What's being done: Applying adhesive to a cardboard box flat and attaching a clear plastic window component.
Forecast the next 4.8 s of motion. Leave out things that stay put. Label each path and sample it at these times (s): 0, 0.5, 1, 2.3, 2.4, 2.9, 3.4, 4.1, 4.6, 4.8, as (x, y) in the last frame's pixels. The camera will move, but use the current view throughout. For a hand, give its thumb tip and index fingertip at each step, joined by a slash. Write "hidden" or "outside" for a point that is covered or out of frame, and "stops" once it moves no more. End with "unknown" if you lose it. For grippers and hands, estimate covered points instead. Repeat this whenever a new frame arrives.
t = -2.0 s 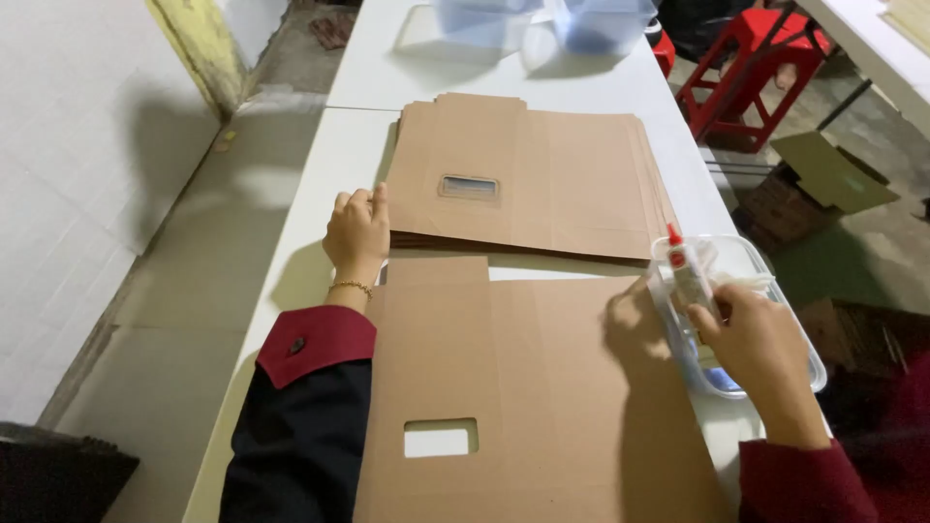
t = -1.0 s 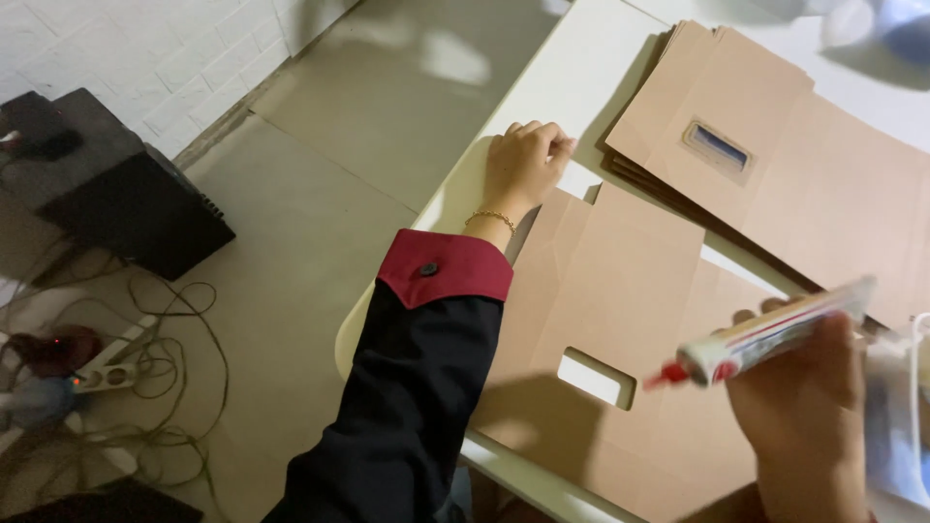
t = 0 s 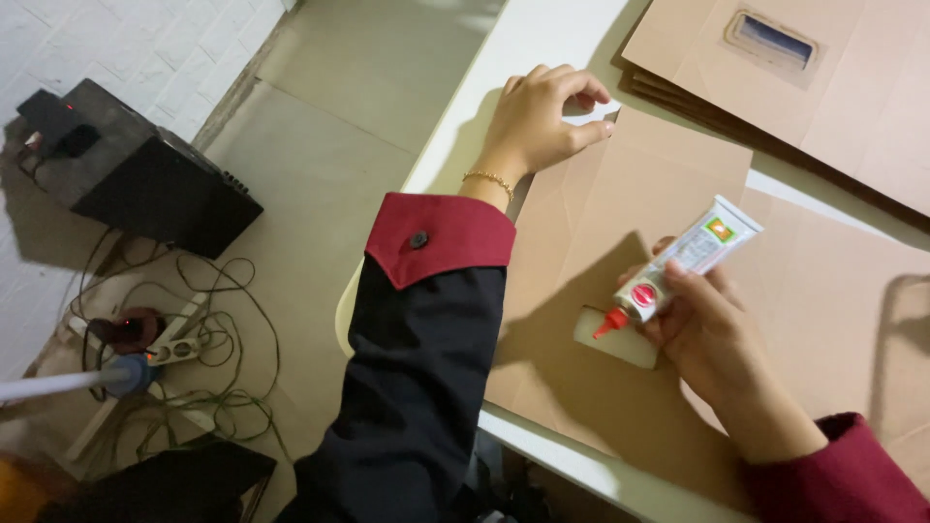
white glue tube with red nozzle: (683, 264) (699, 287) (672, 327) (663, 343) (663, 341) (667, 332) (674, 325) (685, 313) (687, 303) (691, 303)
left hand: (607, 127)/(603, 111) (620, 160)/(586, 142) stops
right hand: (667, 268)/(656, 249) (639, 291)/(635, 287) (606, 333)/(616, 311) (601, 346)/(618, 311) (599, 343)/(608, 321) (606, 332)/(625, 305) (613, 322)/(629, 294) (619, 303)/(630, 286) (627, 294)/(627, 284) (629, 292)/(634, 285)

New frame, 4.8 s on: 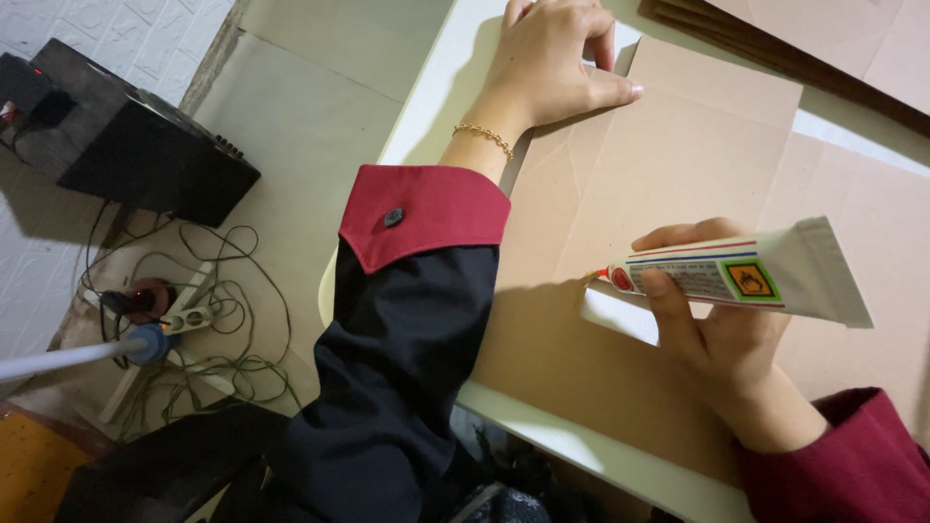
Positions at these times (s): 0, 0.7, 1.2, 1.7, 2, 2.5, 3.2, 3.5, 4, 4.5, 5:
white glue tube with red nozzle: (731, 275) (740, 279) (749, 282) (765, 289) (767, 292) (776, 289) (792, 298) (804, 304) (821, 311) (839, 316) (854, 322)
right hand: (653, 262)/(659, 252) (661, 267)/(658, 260) (670, 272)/(675, 261) (683, 271)/(681, 270) (682, 278)/(683, 266) (701, 282)/(699, 270) (714, 287)/(721, 269) (723, 290)/(736, 276) (735, 294)/(743, 283) (751, 296)/(755, 284) (763, 299)/(761, 295)

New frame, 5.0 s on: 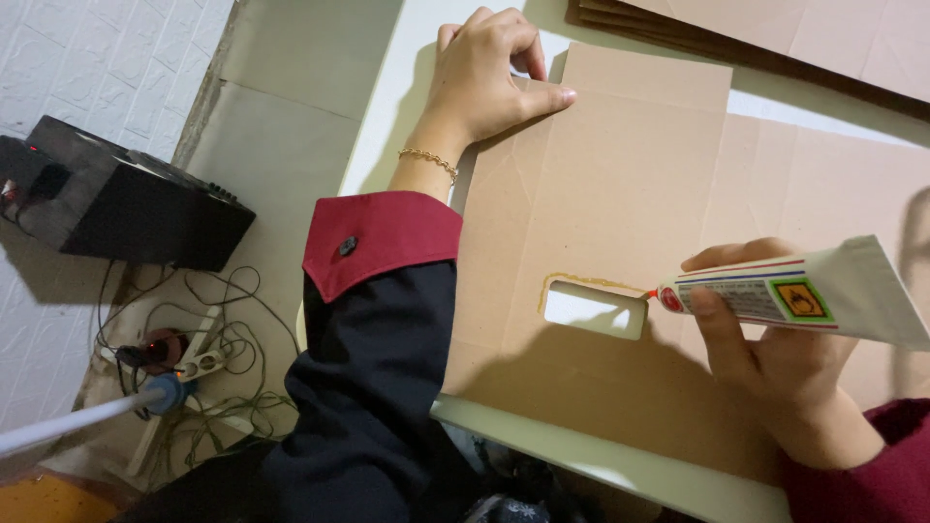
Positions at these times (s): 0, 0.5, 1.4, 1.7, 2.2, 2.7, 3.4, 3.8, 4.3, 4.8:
white glue tube with red nozzle: (785, 295) (806, 302) (798, 304) (794, 305) (782, 317) (782, 327) (779, 346) (779, 358) (766, 362) (760, 362)
right hand: (698, 283)/(700, 278) (713, 285)/(717, 279) (709, 290)/(707, 284) (709, 292)/(702, 289) (704, 299)/(698, 304) (699, 313)/(697, 310) (690, 337)/(698, 327) (689, 355)/(695, 344) (678, 360)/(697, 344) (665, 355)/(677, 349)

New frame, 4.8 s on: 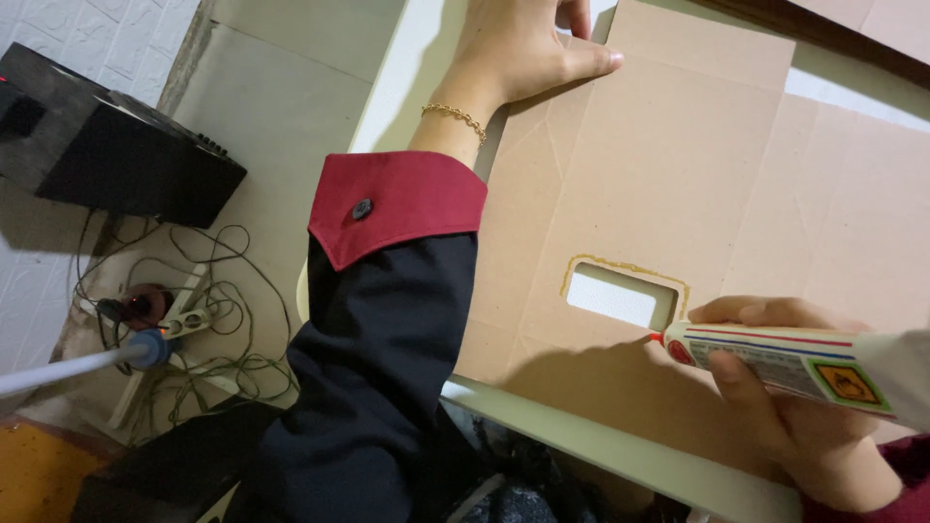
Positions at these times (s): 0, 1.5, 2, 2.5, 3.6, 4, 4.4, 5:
white glue tube with red nozzle: (814, 366) (771, 358) (762, 354) (740, 347) (701, 335) (688, 330) (674, 322) (674, 296)
right hand: (706, 351)/(717, 345) (671, 346)/(687, 322) (659, 340)/(674, 323) (641, 341)/(661, 314) (616, 333)/(636, 296) (605, 326)/(631, 291) (594, 319)/(608, 290) (590, 296)/(608, 263)

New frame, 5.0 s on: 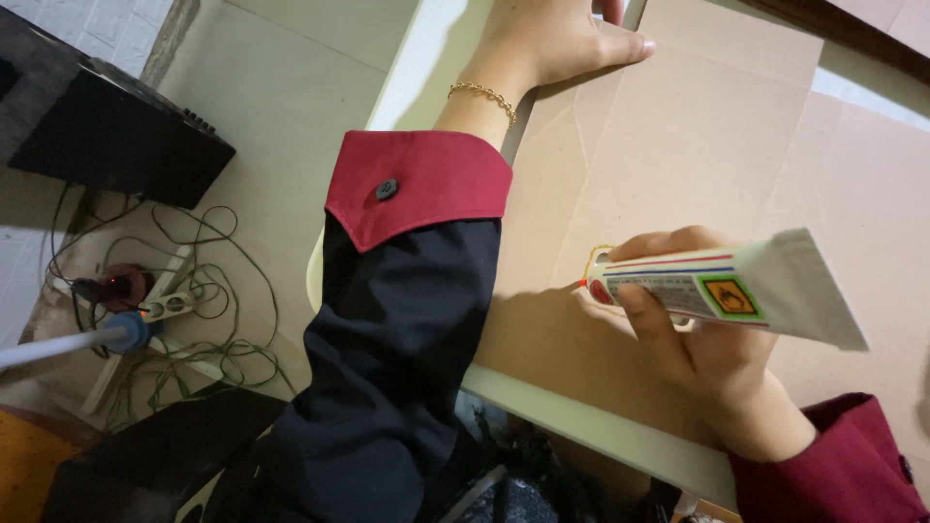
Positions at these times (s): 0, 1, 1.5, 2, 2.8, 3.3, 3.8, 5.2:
white glue tube with red nozzle: (712, 289) (720, 303) outside outside outside stops
left hand: (644, 54)/(601, 36) (646, 52)/(604, 36) (652, 49)/(612, 26) (667, 52)/(635, 26) (669, 54)/(635, 32) (667, 53)/(637, 31) (669, 55)/(635, 31) outside/(609, 16)
right hand: (624, 287)/(644, 255) (635, 303)/(648, 284) outside outside outside outside outside outside

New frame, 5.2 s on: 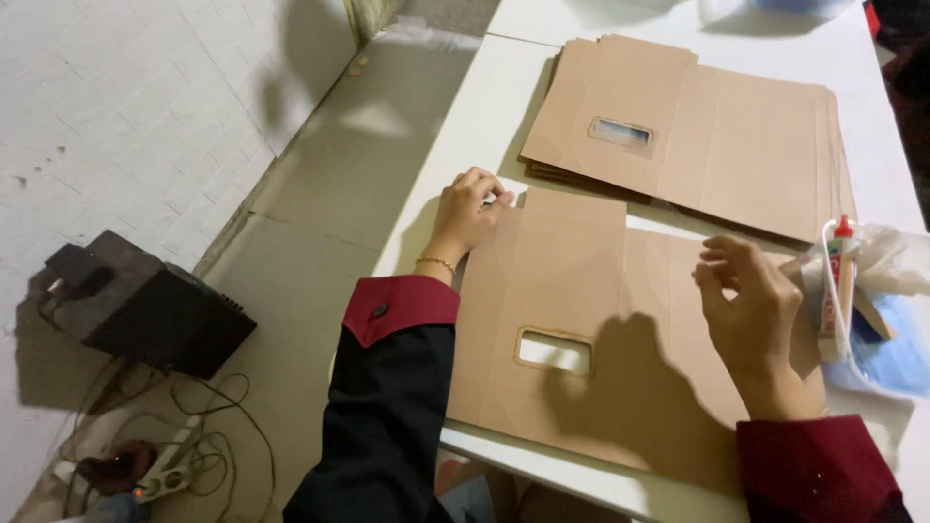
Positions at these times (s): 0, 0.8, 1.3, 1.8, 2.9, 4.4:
clear plastic window piece: (683, 273) (567, 356) (559, 354) stops
left hand: (510, 195)/(501, 203) (512, 310)/(511, 290) (515, 348)/(523, 315) (511, 352)/(523, 318) (513, 359)/(523, 325) (515, 359)/(523, 323)
right hand: (708, 261)/(706, 249) (604, 366)/(581, 336) (592, 360)/(577, 343) (586, 355)/(575, 340) (585, 355)/(573, 343) (602, 340)/(591, 336)

